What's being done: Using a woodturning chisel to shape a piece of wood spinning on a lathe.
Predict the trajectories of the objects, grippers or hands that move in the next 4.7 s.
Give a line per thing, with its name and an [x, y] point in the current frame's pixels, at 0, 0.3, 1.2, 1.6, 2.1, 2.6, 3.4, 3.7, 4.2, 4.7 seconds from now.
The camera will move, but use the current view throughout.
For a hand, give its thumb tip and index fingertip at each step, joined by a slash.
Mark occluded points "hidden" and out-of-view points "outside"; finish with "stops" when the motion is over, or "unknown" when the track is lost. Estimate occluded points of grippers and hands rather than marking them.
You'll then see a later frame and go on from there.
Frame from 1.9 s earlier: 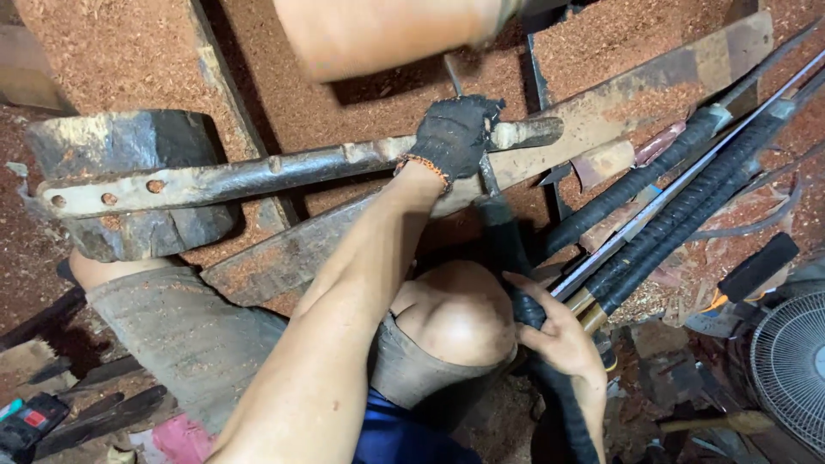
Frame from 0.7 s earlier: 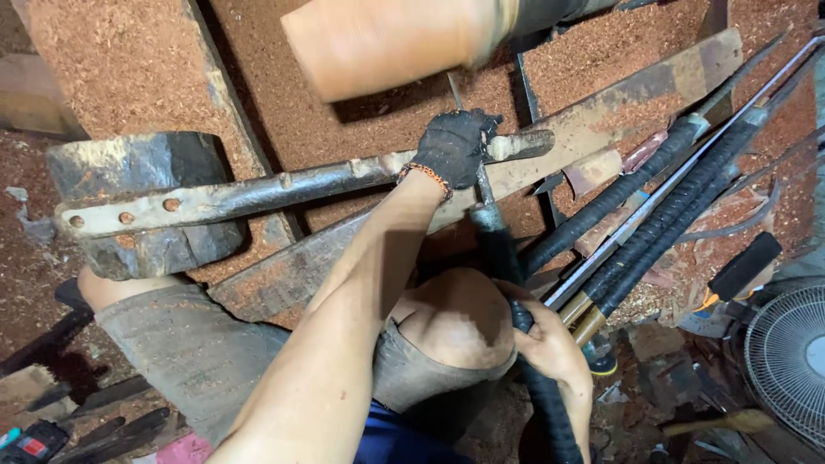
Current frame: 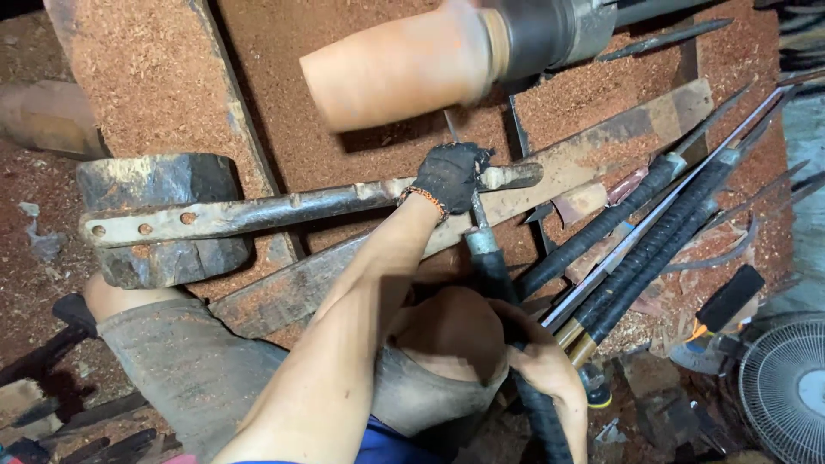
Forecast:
long woodturning chisel with black-wrapped handle: [512, 329] [529, 318] [515, 326] [517, 324] [490, 353] [482, 355] [510, 342] [526, 342] [525, 316] [520, 310]
metal tool rest bar with three holes: [313, 205] [313, 205] [313, 205] [313, 205] [313, 205] [313, 205] [384, 202] [379, 194] [307, 179] [307, 179]
left hand: [474, 173]/[488, 158] [475, 173]/[482, 165] [478, 178]/[498, 155] [485, 171]/[507, 136] [446, 82]/[435, 1] [399, 91]/[388, 8] [296, 198]/[292, 163] [298, 207]/[295, 189] [460, 179]/[493, 136] [463, 160]/[480, 145]
right hand: [500, 349]/[496, 302] [529, 351]/[509, 298] [504, 347]/[498, 303] [508, 339]/[509, 286] [475, 386]/[496, 323] [471, 373]/[487, 313] [505, 315]/[507, 273] [512, 331]/[508, 290] [525, 337]/[520, 299] [514, 347]/[511, 274]

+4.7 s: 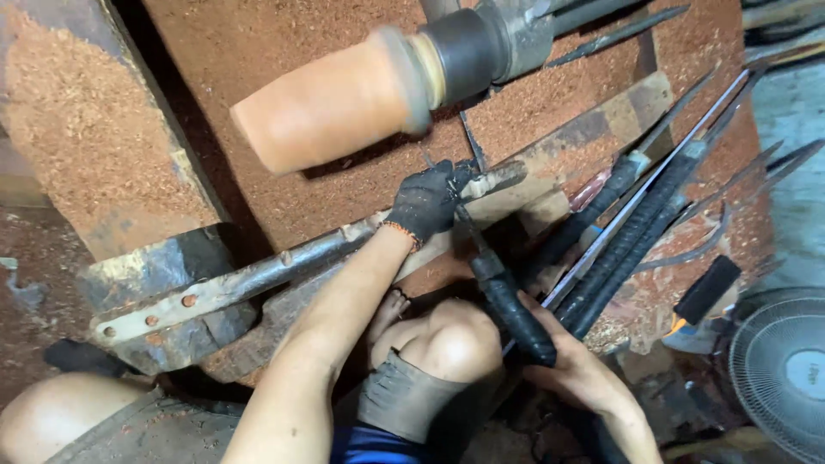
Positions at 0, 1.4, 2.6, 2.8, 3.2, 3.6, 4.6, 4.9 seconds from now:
long woodturning chisel with black-wrapped handle: [531, 338] [523, 342] [517, 345] [523, 340] [531, 339] [519, 343] [492, 350] [503, 348]
left hand: [456, 190]/[471, 173] [446, 199]/[464, 179] [447, 202]/[467, 180] [450, 200]/[458, 184] [446, 199]/[457, 181] [450, 192]/[462, 178] [451, 195]/[472, 174] [447, 200]/[459, 180]
right hand: [530, 373]/[518, 302] [521, 374]/[513, 301] [514, 369]/[505, 309] [517, 370]/[507, 308] [525, 367]/[515, 304] [509, 372]/[506, 306] [479, 375]/[484, 311] [493, 370]/[493, 308]

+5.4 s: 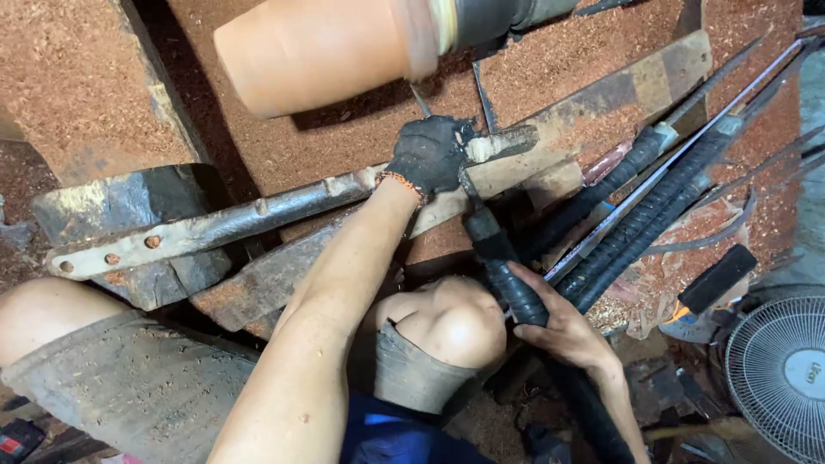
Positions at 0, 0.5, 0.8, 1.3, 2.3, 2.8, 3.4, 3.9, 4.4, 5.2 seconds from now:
long woodturning chisel with black-wrapped handle: [527, 307] [519, 306] [511, 308] [493, 314] [513, 302] [523, 297] [496, 309] [499, 307] [502, 313] [514, 311]
left hand: [449, 161]/[459, 144] [453, 156]/[459, 146] [460, 150]/[476, 131] [454, 159]/[479, 135] [452, 156]/[469, 132] [446, 165]/[452, 148] [446, 159]/[449, 147] [448, 154]/[481, 133] [449, 161]/[469, 147] [435, 169]/[441, 157]
right hand: [521, 333]/[513, 266] [512, 334]/[508, 266] [498, 334]/[498, 269] [482, 331]/[484, 271] [503, 323]/[503, 257] [513, 323]/[507, 251] [480, 328]/[492, 263] [501, 344]/[494, 254] [493, 338]/[494, 263] [504, 331]/[500, 259]

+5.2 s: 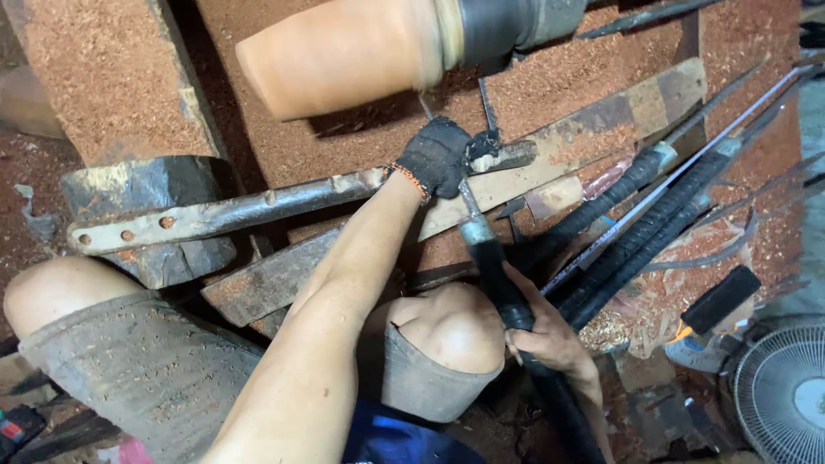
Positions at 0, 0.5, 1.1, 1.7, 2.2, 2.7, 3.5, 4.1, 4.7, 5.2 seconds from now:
long woodturning chisel with black-wrapped handle: [518, 318] [491, 329] [494, 331] [502, 325] [477, 347] [483, 345] [499, 346] [491, 320] [516, 316] [493, 313]
left hand: [445, 178]/[451, 167] [448, 166]/[455, 158] [443, 185]/[456, 160] [431, 181]/[472, 147] [441, 176]/[461, 154] [434, 178]/[454, 153] [440, 175]/[467, 151] [464, 174]/[495, 142] [463, 162]/[497, 148] [447, 169]/[480, 157]
right hand: [508, 337]/[506, 267] [485, 329]/[489, 268] [492, 342]/[487, 271] [496, 337]/[486, 269] [478, 338]/[475, 268] [484, 340]/[475, 270] [492, 335]/[477, 270] [484, 321]/[495, 255] [513, 349]/[514, 292] [477, 340]/[499, 269]

